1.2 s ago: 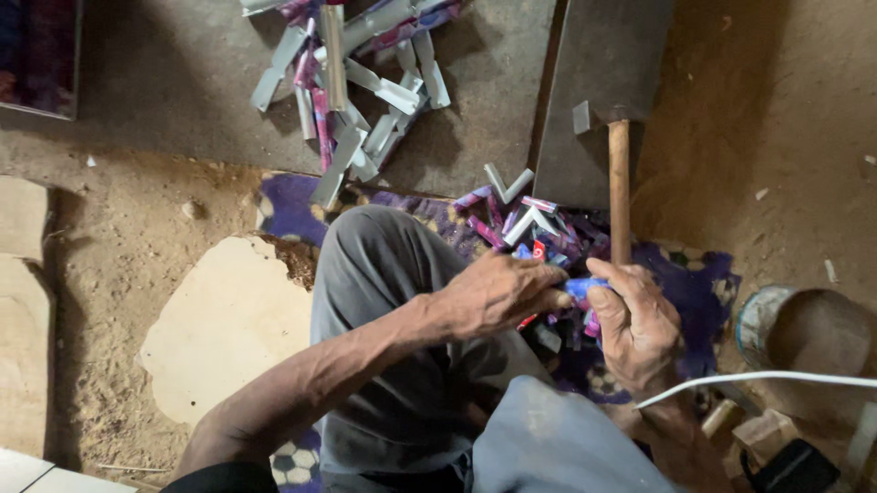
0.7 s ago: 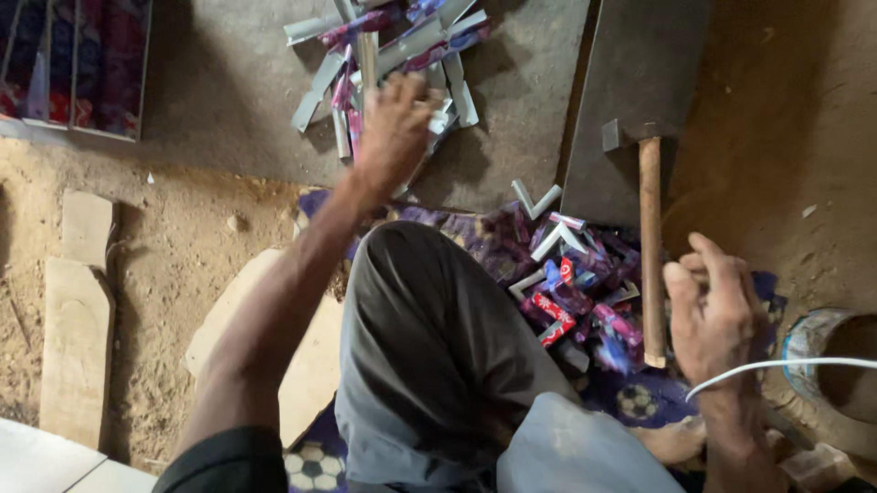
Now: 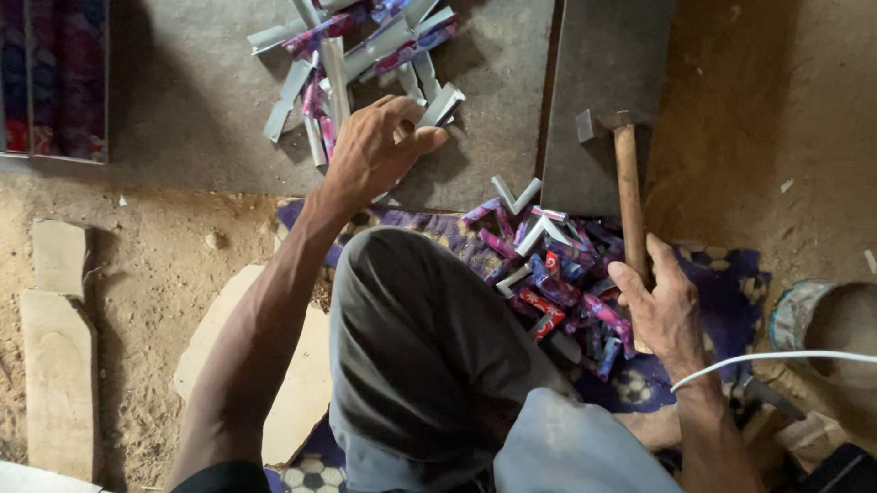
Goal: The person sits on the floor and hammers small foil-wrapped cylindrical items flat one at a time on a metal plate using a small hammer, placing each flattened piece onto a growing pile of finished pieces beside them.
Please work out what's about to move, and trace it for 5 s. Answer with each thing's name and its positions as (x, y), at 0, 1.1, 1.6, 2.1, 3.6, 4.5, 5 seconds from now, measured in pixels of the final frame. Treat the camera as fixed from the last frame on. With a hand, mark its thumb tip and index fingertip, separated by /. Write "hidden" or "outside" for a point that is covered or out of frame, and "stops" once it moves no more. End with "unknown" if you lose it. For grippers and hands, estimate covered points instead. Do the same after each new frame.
small wooden-handled hammer: (632, 220) (632, 224) (657, 226) (634, 230) stops
blue and silver foil piece: (437, 110) (504, 118) (569, 153) (557, 158) (555, 156) (607, 282) (622, 294)
left hand: (445, 134)/(422, 124) (488, 140)/(499, 131) (542, 182)/(534, 179) (545, 180)/(536, 175) (543, 171)/(531, 200) (575, 290)/(581, 257) (602, 324)/(619, 268)
right hand: (613, 267)/(643, 234) (615, 274)/(621, 274) (651, 292)/(688, 255) (636, 289)/(657, 251) (637, 293)/(656, 255) (588, 293)/(590, 256) (605, 302)/(598, 262)

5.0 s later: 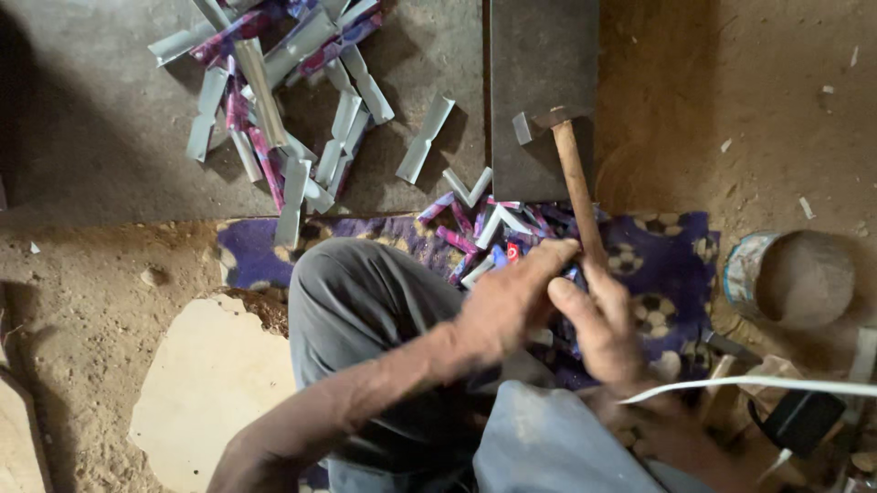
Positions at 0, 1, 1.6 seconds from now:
small wooden-handled hammer: (582, 210) (626, 212) (632, 226)
blue and silver foil piece: (573, 274) (515, 153) (518, 154)
left hand: (560, 303)/(569, 247) (500, 163)/(505, 191) (506, 178)/(505, 164)
right hand: (559, 283)/(550, 243) (626, 272)/(651, 227) (631, 285)/(651, 246)

